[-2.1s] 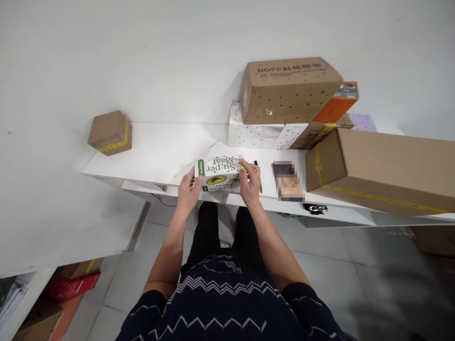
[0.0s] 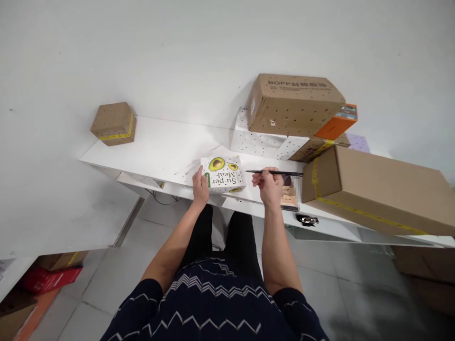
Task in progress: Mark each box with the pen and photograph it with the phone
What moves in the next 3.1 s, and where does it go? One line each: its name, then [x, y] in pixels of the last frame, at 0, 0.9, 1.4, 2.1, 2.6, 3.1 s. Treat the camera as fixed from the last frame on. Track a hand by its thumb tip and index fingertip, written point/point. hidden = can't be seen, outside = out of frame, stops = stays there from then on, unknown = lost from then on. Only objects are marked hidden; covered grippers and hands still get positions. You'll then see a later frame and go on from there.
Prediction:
black pen: [274, 172] [240, 170] [246, 169] [252, 177] [247, 182] [247, 182]
right hand: [263, 169]/[265, 171] [228, 170]/[226, 173] [231, 167]/[230, 171] [246, 184]/[249, 184] [274, 188]/[290, 183] [275, 189]/[289, 184]

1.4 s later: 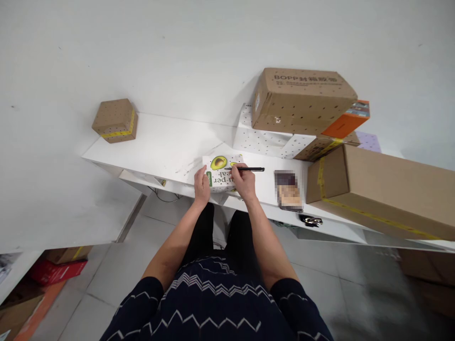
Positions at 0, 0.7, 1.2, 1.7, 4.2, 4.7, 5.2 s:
black pen: [248, 169] [254, 176] [250, 181] stops
smartphone with patterned case: [288, 190] [288, 190] [286, 186] [285, 189] [208, 198] [253, 200] [278, 185]
right hand: [233, 167]/[231, 170] [248, 183]/[251, 183] [277, 187]/[293, 183] [278, 189]/[292, 184] [224, 192]/[206, 180] [267, 195]/[252, 187] [271, 188]/[284, 182]

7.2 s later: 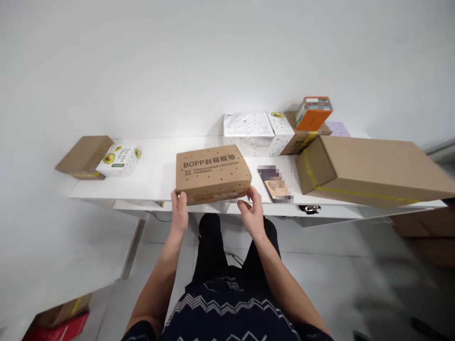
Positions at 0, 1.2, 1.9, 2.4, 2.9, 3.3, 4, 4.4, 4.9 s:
black pen: [246, 183] [246, 183] [246, 183] [246, 183] hidden hidden [249, 183] [288, 186] [264, 172]
brown dotted BOPP cardboard box: [213, 174] [217, 186] [213, 175] stops
right hand: [241, 201]/[247, 184] [249, 199]/[254, 182] [241, 193]/[247, 177] [237, 198]/[241, 184] [240, 196]/[247, 179] [251, 188]/[249, 179] [248, 188]/[252, 194] [275, 181]/[275, 182] [242, 173]/[242, 174]

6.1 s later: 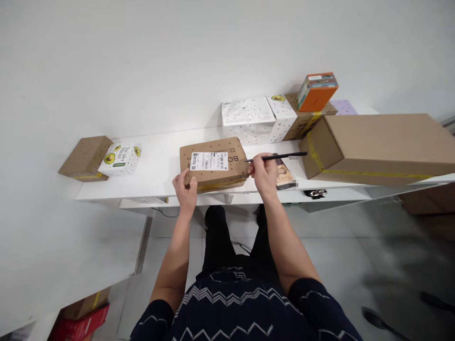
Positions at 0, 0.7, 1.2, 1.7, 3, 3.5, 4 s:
black pen: [277, 156] [249, 177] stops
smartphone with patterned case: [282, 173] [282, 173] [279, 167] [291, 187] [241, 198] [242, 194] [286, 174]
left hand: [193, 178]/[188, 170] [193, 177]/[188, 170] [192, 177]/[188, 170] [192, 178]/[188, 170] [192, 178]/[188, 171] [192, 177]/[187, 170] [200, 186]/[189, 172]
right hand: [256, 156]/[255, 160] [247, 177]/[251, 176] [266, 170]/[278, 163] [298, 174]/[280, 174] [252, 179]/[225, 174] [254, 180]/[226, 174] [283, 172]/[284, 165]

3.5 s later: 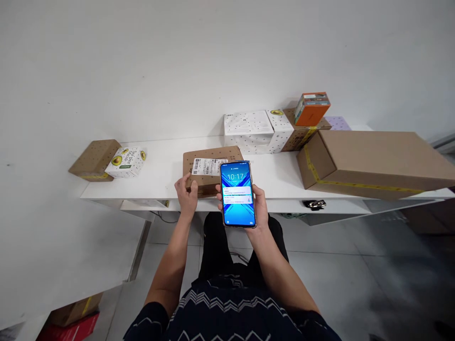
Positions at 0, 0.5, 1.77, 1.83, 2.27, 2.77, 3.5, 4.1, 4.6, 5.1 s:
smartphone with patterned case: [237, 193] [282, 182] [286, 180] stops
brown dotted BOPP cardboard box: [212, 170] [215, 171] [150, 149] stops
large white avocado-print box: [247, 132] [247, 132] [247, 132] [247, 132] [247, 132] [245, 126] [214, 158] [212, 169] stops
left hand: [193, 181]/[190, 174] [201, 189]/[191, 176] [161, 152]/[148, 152] [162, 150]/[149, 150] [202, 145]/[197, 139] [226, 129]/[225, 132] unknown
right hand: [251, 184]/[226, 178] [280, 180]/[282, 174] [265, 177]/[264, 175] [263, 177]/[261, 177] [261, 178]/[258, 180] [260, 176]/[257, 180] [236, 174]/[238, 161] [234, 191]/[234, 179] stops

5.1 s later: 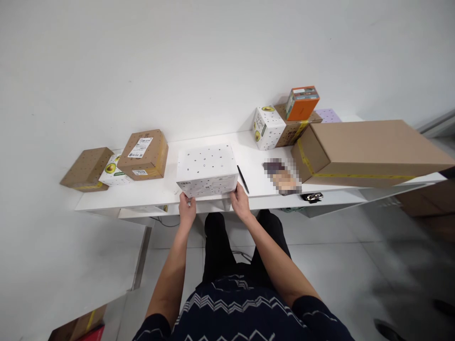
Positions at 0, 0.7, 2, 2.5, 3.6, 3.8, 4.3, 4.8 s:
black pen: [243, 179] [243, 179] [243, 179] [243, 179] [258, 164] [270, 159] [246, 146] [241, 148]
left hand: [194, 198]/[189, 193] [194, 198]/[189, 193] [190, 196]/[184, 186] [192, 207]/[189, 198] [229, 190]/[221, 176] [230, 190]/[225, 176] stops
right hand: [232, 191]/[230, 179] [232, 191]/[230, 179] [236, 186]/[235, 173] [239, 199]/[238, 188] [254, 166]/[257, 174] [255, 155]/[259, 158] [232, 149]/[231, 150] [230, 151]/[229, 152]

